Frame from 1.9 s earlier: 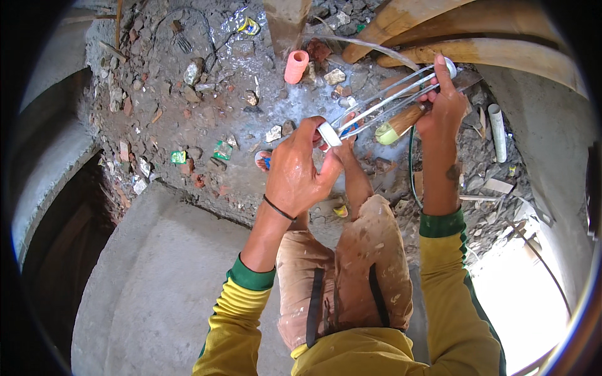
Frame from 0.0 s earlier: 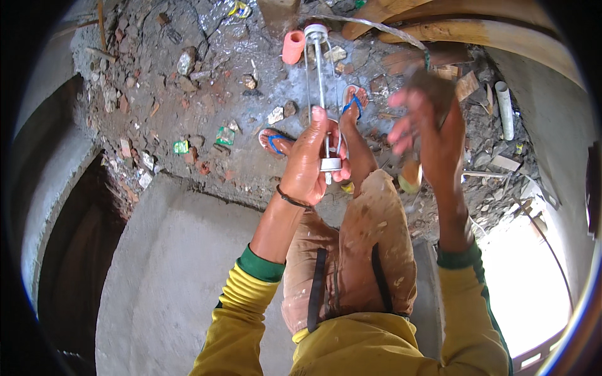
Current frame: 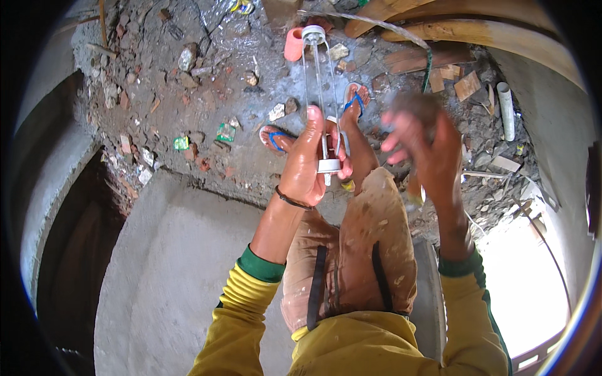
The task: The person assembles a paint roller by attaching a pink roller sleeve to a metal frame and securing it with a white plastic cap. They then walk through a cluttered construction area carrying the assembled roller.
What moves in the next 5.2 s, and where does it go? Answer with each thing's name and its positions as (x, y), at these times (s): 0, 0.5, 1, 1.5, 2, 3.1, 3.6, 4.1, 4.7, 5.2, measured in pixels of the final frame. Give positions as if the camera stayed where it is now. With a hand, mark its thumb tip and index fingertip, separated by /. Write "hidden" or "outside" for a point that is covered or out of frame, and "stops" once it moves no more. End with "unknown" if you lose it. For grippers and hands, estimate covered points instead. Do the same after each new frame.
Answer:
metal paint roller frame: (322, 105) (289, 136) (259, 151) (271, 218) (260, 249) (250, 245) (253, 240) (255, 241) stops
putty knife with green-tipped wooden handle: (416, 146) (344, 185) (329, 204) (339, 273) (326, 277) (257, 286) (299, 273) (283, 279) (291, 286) (296, 293)
left hand: (305, 109)/(339, 137) (251, 142)/(295, 161) (231, 154)/(278, 184) (261, 240)/(288, 234) (280, 276)/(272, 269) (272, 261)/(268, 260) (249, 249)/(265, 239) (251, 248)/(267, 238) (261, 251)/(267, 245) (267, 248)/(269, 247)
right hand: (404, 113)/(403, 102) (325, 204)/(344, 161) (309, 215)/(321, 198) (329, 263)/(332, 254) (342, 296)/(333, 277) (266, 306)/(253, 289) (295, 310)/(298, 302) (270, 285)/(264, 280) (277, 287)/(270, 283) (285, 291)/(272, 286)

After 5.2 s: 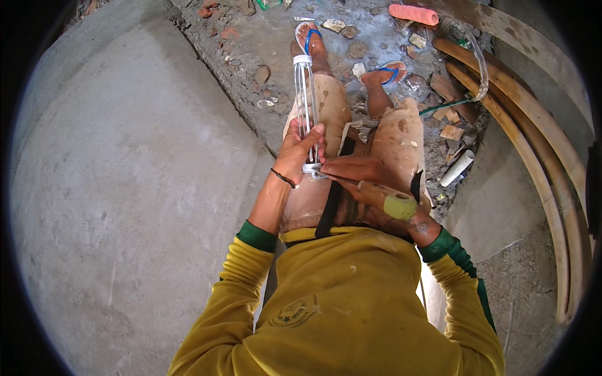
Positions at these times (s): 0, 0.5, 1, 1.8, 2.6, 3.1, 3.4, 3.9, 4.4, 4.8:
putty knife with green-tipped wooden handle: (369, 191) (362, 197) (360, 201) (349, 211) (361, 195) (360, 202) (361, 201) (361, 207) (364, 203) (366, 199)
left hand: (322, 127)/(314, 127) (330, 132)/(316, 131) (333, 136)/(316, 125) (329, 118)/(323, 136) (307, 113)/(320, 134) (306, 113)/(315, 129) (313, 116)/(318, 133) (327, 125)/(318, 121) stops
right hand: (341, 184)/(328, 172) (346, 192)/(330, 176) (341, 192)/(325, 177) (336, 193)/(324, 182) (337, 189)/(325, 173) (336, 190)/(325, 177) (336, 189)/(326, 174) (341, 196)/(328, 183) (337, 193)/(325, 182) (339, 189)/(327, 178)

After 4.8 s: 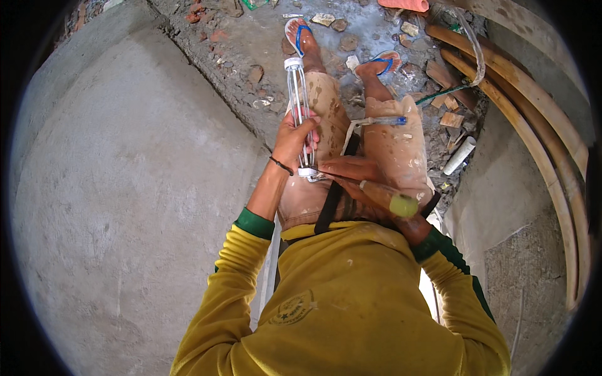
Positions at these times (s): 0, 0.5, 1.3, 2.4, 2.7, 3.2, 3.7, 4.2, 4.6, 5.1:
putty knife with green-tipped wooden handle: (367, 189) (367, 190) (363, 193) (369, 188) (374, 189) (372, 176) (374, 175) (375, 168) (375, 170) (389, 163)
left hand: (318, 119)/(315, 115) (318, 119)/(314, 118) (323, 118)/(311, 119) (319, 115)/(314, 119) (321, 115)/(315, 119) (319, 114)/(315, 118) (314, 107)/(312, 119) (315, 108)/(313, 116) (320, 106)/(314, 115) (321, 112)/(314, 112)
right hand: (338, 181)/(325, 170) (341, 185)/(327, 174) (340, 187)/(327, 173) (337, 181)/(329, 171) (339, 184)/(332, 173) (339, 168)/(331, 159) (341, 177)/(337, 169) (342, 161)/(334, 155) (343, 175)/(336, 167) (351, 159)/(346, 150)

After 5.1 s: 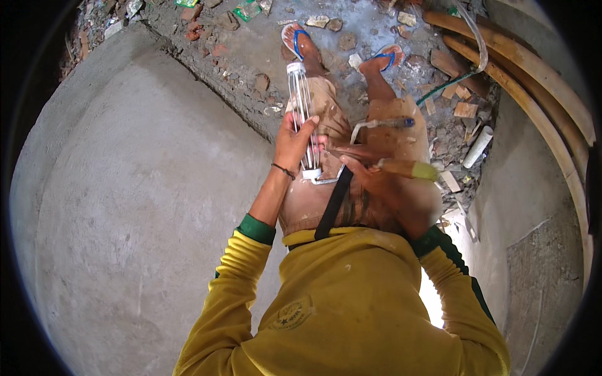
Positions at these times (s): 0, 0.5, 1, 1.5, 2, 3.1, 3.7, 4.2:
metal paint roller frame: (304, 119) (302, 122) (300, 123) (303, 123) (306, 123) (428, 23) (443, 7) (462, 19)
putty knife with green-tipped wooden handle: (386, 164) (378, 172) (369, 170) (369, 182) (369, 180) (481, 21) (497, 40) (466, 7)
left hand: (313, 118)/(308, 119) (317, 118)/(306, 115) (313, 120)/(308, 118) (318, 120)/(307, 118) (323, 121)/(308, 120) (436, 15)/(434, 24) outside/(446, 3) (459, 8)/(467, 16)
right hand: (344, 164)/(340, 156) (345, 185)/(336, 176) (335, 163)/(329, 156) (335, 183)/(328, 176) (334, 177)/(327, 168) (469, 18)/(471, 22) (489, 43)/(485, 34) (469, 24)/(471, 24)

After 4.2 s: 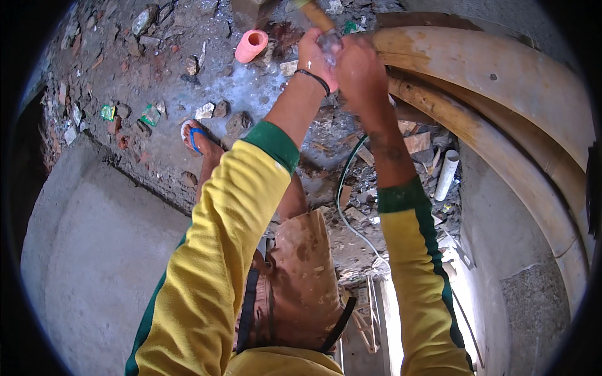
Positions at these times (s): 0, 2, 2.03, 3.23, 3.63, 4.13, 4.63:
metal paint roller frame: (328, 45) (339, 45) (339, 44) (353, 40) (338, 45) (334, 42) (351, 56)
putty knife with green-tipped wooden handle: (322, 23) (358, 57) (360, 55) (382, 61) (375, 83) (385, 88) (376, 126)
left hand: (322, 29)/(340, 33) (332, 13)/(330, 5) (335, 15)/(331, 4) (366, 58)/(365, 54) (362, 93)/(369, 85) (368, 103)/(370, 90) (300, 39)/(304, 48)
right hand: (335, 49)/(342, 44) (340, 76)/(340, 80) (342, 73)/(341, 77) (366, 82)/(361, 74) (354, 103)/(353, 94) (363, 105)/(361, 95) (364, 147)/(352, 134)

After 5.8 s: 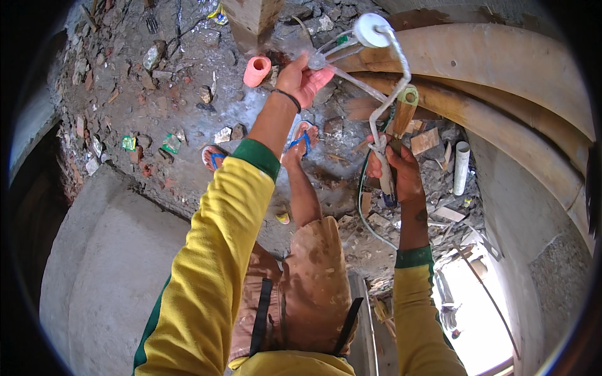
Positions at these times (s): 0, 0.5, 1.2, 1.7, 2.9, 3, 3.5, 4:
metal paint roller frame: (372, 61) (312, 79) (296, 74) (268, 106) (113, 164) (112, 158) (143, 130) (144, 132)
putty knife with green-tipped wooden handle: (398, 127) (373, 108) (336, 117) (368, 166) (339, 272) (332, 271) (241, 241) (131, 184)
left hand: (305, 53)/(316, 57) (326, 103)/(331, 99) (315, 166)/(311, 157) (258, 226)/(260, 231) (185, 317)/(198, 310) (183, 313)/(196, 307) (175, 278)/(175, 270) (190, 283)/(178, 272)
right hand: (391, 146)/(370, 139) (363, 130)/(352, 121) (315, 139)/(315, 128) (344, 180)/(341, 172) (321, 266)/(325, 250) (329, 257)/(330, 235) (245, 281)/(241, 254) (138, 236)/(143, 211)

